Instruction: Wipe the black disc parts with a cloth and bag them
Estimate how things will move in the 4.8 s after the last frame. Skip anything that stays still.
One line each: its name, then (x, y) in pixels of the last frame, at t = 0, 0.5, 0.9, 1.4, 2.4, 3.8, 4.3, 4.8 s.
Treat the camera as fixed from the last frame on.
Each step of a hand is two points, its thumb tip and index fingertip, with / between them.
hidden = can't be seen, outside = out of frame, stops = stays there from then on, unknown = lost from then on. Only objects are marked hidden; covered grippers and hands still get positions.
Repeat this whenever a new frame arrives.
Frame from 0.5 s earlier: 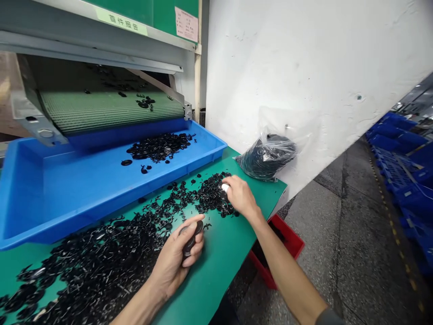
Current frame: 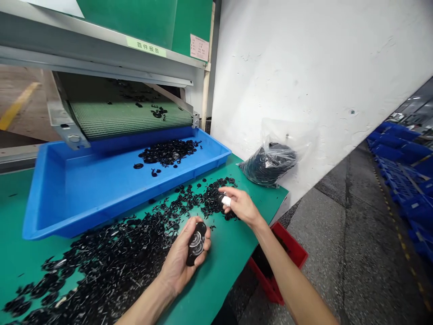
stack of black discs: (196, 243) (207, 238) (206, 239) (197, 243) (201, 235) (284, 113) hidden hidden
left hand: (200, 218)/(202, 223) (217, 230)/(215, 250) (216, 225)/(214, 245) (204, 224)/(205, 239) (211, 222)/(211, 233) (293, 109)/(287, 109) (291, 112)/(288, 122) (209, 194)/(214, 204)
right hand: (225, 202)/(217, 194) (223, 238)/(213, 229) (219, 230)/(210, 233) (229, 178)/(229, 177) (210, 221)/(205, 213) unknown

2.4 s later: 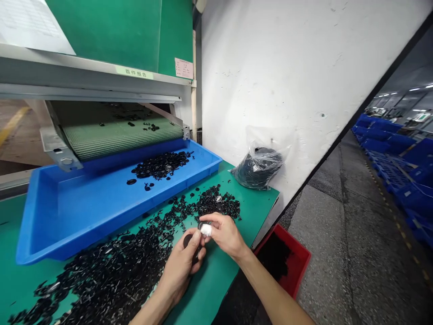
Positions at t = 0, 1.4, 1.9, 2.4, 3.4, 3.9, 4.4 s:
stack of black discs: (194, 243) (264, 121) hidden hidden hidden hidden hidden
left hand: (202, 229)/(204, 240) (271, 117)/(267, 117) (269, 120)/(268, 128) (197, 202)/(204, 211) (196, 232)/(200, 238) (198, 235)/(201, 242) (193, 230)/(197, 232)

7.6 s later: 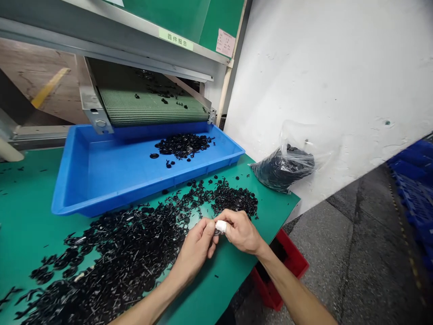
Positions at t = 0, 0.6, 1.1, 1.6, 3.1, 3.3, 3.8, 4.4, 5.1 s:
stack of black discs: (216, 233) (208, 228) (207, 232) hidden (223, 227) (217, 235) (210, 229) (209, 236) (222, 234)
left hand: (216, 221)/(216, 239) (210, 215)/(213, 220) (212, 215)/(215, 216) (215, 216)/(213, 230) (221, 222)/(217, 242) (219, 221)/(217, 243) (215, 214)/(216, 214) (218, 218)/(221, 219) (225, 226)/(220, 245)
right hand: (221, 226)/(213, 227) (223, 194)/(217, 193) (228, 204)/(216, 202) (228, 204)/(218, 206) (229, 231)/(218, 221) (227, 232)/(216, 234) (247, 206)/(236, 203) (242, 205)/(230, 204) (232, 240)/(223, 231)

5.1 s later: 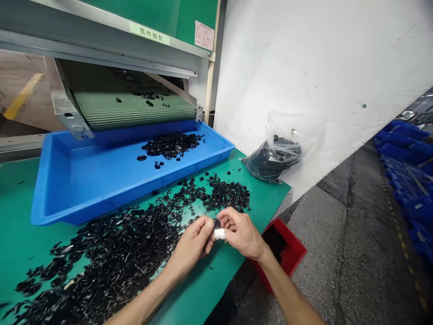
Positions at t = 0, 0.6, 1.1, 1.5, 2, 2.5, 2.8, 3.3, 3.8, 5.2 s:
stack of black discs: (214, 227) (208, 222) (197, 229) (202, 236) (215, 234) (210, 225) (199, 232) (210, 221) (208, 217) (197, 232)
left hand: (215, 220)/(212, 238) (212, 215)/(212, 220) (203, 210)/(204, 217) (212, 216)/(215, 222) (218, 222)/(214, 241) (211, 214)/(215, 220) (204, 210)/(205, 219) (218, 222)/(214, 234) (214, 217)/(211, 230) (203, 210)/(203, 227)
right hand: (224, 232)/(214, 225) (244, 213)/(233, 207) (240, 215)/(229, 211) (240, 208)/(232, 209) (223, 232)/(210, 229) (234, 207)/(224, 199) (233, 205)/(226, 203) (221, 221)/(208, 211) (216, 219)/(205, 210) (230, 207)/(226, 202)

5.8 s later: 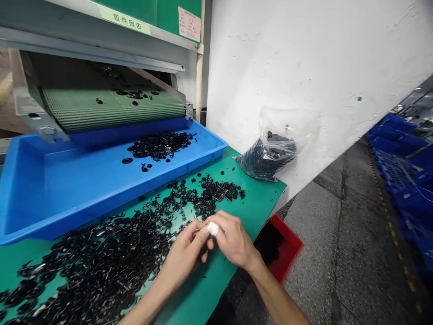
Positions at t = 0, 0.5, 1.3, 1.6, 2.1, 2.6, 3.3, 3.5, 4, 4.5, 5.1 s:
stack of black discs: (203, 240) (198, 233) (204, 245) (204, 244) (196, 233) (194, 230) (200, 235) (203, 236) (203, 240) (196, 234) (197, 234)
left hand: (211, 224)/(209, 240) (204, 218)/(209, 226) (213, 221)/(215, 238) (213, 220)/(214, 242) (203, 213)/(206, 225) (198, 210)/(203, 216) (208, 211)/(212, 218) (209, 213)/(212, 219) (210, 216)/(213, 235) (203, 213)/(207, 210) (205, 212)/(206, 210)
right hand: (213, 226)/(203, 226) (228, 205)/(218, 203) (224, 216)/(211, 210) (218, 229)/(205, 229) (233, 193)/(225, 189) (231, 188)/(225, 186) (230, 196)/(220, 190) (228, 205)/(214, 200) (212, 222)/(201, 225) (224, 190)/(213, 187) (222, 195)/(213, 178)

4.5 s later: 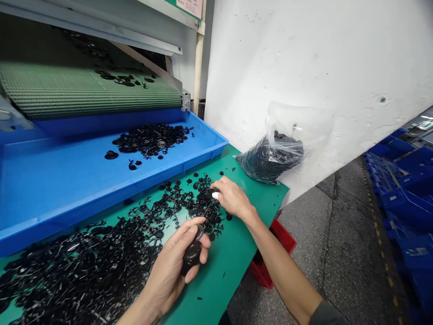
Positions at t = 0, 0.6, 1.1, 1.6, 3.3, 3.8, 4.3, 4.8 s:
stack of black discs: (192, 250) (194, 250) (185, 243) (181, 235) (290, 136) (290, 121) hidden hidden
left hand: (201, 225)/(205, 218) (203, 224)/(205, 220) (194, 220)/(194, 235) (196, 224)/(193, 239) (293, 135)/(279, 150) (305, 112)/(298, 110) (295, 91)/(299, 101) unknown
right hand: (223, 194)/(211, 190) (222, 201)/(212, 181) (218, 210)/(200, 203) (208, 220)/(193, 221) (198, 245)/(185, 234) unknown

